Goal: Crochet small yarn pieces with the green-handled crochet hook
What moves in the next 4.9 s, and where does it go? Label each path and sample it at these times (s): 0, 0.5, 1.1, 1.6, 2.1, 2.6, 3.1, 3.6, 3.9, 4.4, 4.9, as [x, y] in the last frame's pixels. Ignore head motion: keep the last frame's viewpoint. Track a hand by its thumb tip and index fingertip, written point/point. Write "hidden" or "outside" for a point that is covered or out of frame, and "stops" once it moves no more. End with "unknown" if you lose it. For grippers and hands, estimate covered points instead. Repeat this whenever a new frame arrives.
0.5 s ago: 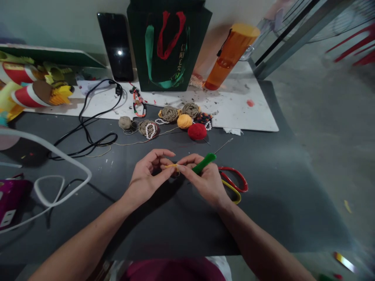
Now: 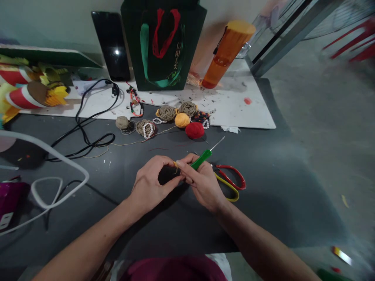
green-handled crochet hook: [202, 160] [202, 159] [203, 158] [204, 159] [231, 172] [214, 175] [210, 182] [201, 192] [202, 191] [204, 191] [206, 191]
small yellow crocheted piece: [176, 165] [176, 165] [178, 172] [179, 174] [174, 166] [171, 164] stops
left hand: [178, 175]/[175, 170] [175, 170]/[176, 173] [181, 167]/[173, 170] [182, 170]/[177, 173] [176, 163]/[171, 168] [171, 161]/[169, 166] [172, 160]/[169, 166] [170, 159]/[166, 166] [169, 159]/[166, 166] [168, 158]/[166, 166] [170, 160]/[169, 167]
right hand: [177, 161]/[182, 168] [179, 158]/[182, 167] [181, 158]/[183, 166] [181, 159]/[182, 166] [228, 163]/[200, 157] [190, 169]/[188, 167] [187, 172]/[181, 171] [181, 178]/[174, 173] [182, 179]/[178, 174] [183, 180]/[178, 174] [184, 181]/[180, 175]

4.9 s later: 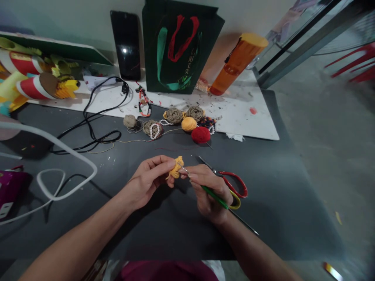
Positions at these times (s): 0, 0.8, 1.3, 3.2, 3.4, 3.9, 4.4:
green-handled crochet hook: [214, 196] [213, 198] [216, 191] [224, 189] [222, 188] [222, 185] [224, 184]
left hand: [179, 163]/[176, 169] [176, 163]/[176, 168] [177, 166]/[176, 169] [182, 170]/[175, 175] [182, 170]/[175, 176] [181, 167]/[175, 176] [181, 166]/[174, 175]
right hand: [190, 184]/[190, 178] [189, 186]/[189, 182] [194, 183]/[193, 177] [203, 184]/[197, 183] [203, 184]/[198, 183] [204, 182]/[199, 181] [206, 182]/[200, 181]

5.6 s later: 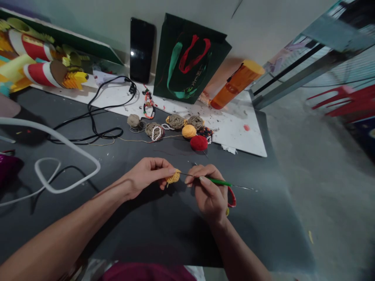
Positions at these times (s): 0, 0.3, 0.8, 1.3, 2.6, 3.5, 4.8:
green-handled crochet hook: [216, 181] [217, 183] [216, 181] [215, 180] [219, 179] [214, 180] [211, 195]
small yellow crocheted piece: [174, 177] [174, 176] [176, 175] [175, 176] [175, 177] [178, 172] [174, 169]
left hand: [182, 171]/[172, 177] [182, 168]/[172, 176] [182, 172]/[174, 176] [182, 172]/[173, 177] [182, 171]/[172, 179] [181, 171]/[174, 166] [181, 175]/[172, 171]
right hand: [200, 177]/[197, 179] [201, 178]/[197, 179] [200, 176]/[198, 178] [201, 177]/[199, 178] [204, 174]/[199, 178] [200, 175]/[196, 175] [190, 184]/[187, 182]

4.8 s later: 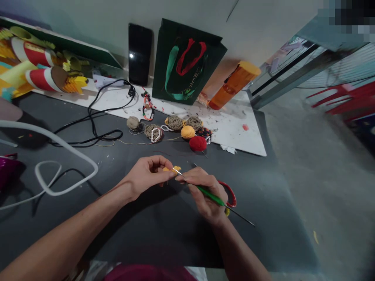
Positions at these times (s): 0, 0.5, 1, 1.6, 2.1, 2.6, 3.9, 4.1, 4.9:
green-handled crochet hook: [210, 194] [208, 198] [215, 193] [212, 200] [204, 203] [209, 197] [215, 184] [213, 178] [212, 179]
small yellow crocheted piece: [173, 169] [172, 170] [172, 170] [171, 171] [171, 171] [170, 171] [171, 179] stops
left hand: [180, 175]/[171, 171] [179, 174]/[171, 172] [178, 176]/[171, 173] [176, 176]/[170, 174] [176, 175]/[170, 173] [171, 175]/[170, 174] [176, 171]/[169, 179] stops
right hand: [189, 185]/[185, 182] [188, 186]/[183, 187] [193, 184]/[190, 184] [189, 187]/[186, 187] [184, 189]/[177, 189] [188, 187]/[184, 189] [195, 178]/[193, 183] [196, 172]/[195, 177] [194, 172]/[194, 178]

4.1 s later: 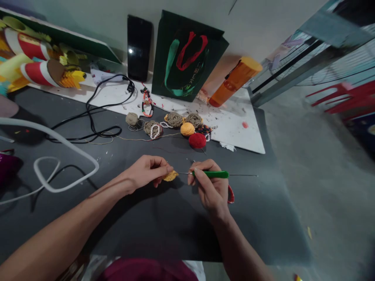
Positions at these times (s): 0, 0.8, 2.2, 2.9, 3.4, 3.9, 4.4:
green-handled crochet hook: [212, 174] [211, 175] [214, 188] [215, 184] [214, 184] stops
right hand: [195, 168]/[195, 174] [194, 168]/[193, 174] [191, 180]/[187, 181] [196, 179]/[192, 178] [194, 179]/[190, 177] stops

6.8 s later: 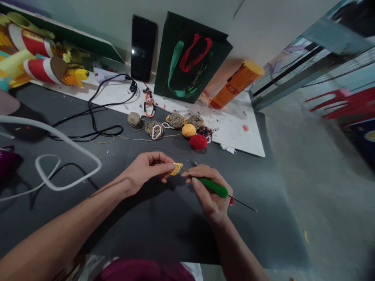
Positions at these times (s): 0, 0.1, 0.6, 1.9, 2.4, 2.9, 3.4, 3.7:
green-handled crochet hook: [212, 186] [212, 186] [216, 184] [197, 182] [199, 182] [198, 182] [205, 179] [198, 176]
left hand: [180, 167]/[172, 168] [180, 167]/[172, 167] [180, 173]/[172, 169] [178, 174]/[173, 172] [177, 175]/[172, 172] [178, 175]/[173, 173] [179, 174]/[173, 173] [181, 174]/[173, 172]
right hand: [193, 180]/[189, 176] [193, 179]/[189, 176] [194, 178]/[192, 176] [181, 173]/[178, 172] [182, 173]/[180, 171] [180, 173]/[180, 174] [187, 168]/[185, 171] [181, 169]/[182, 171]

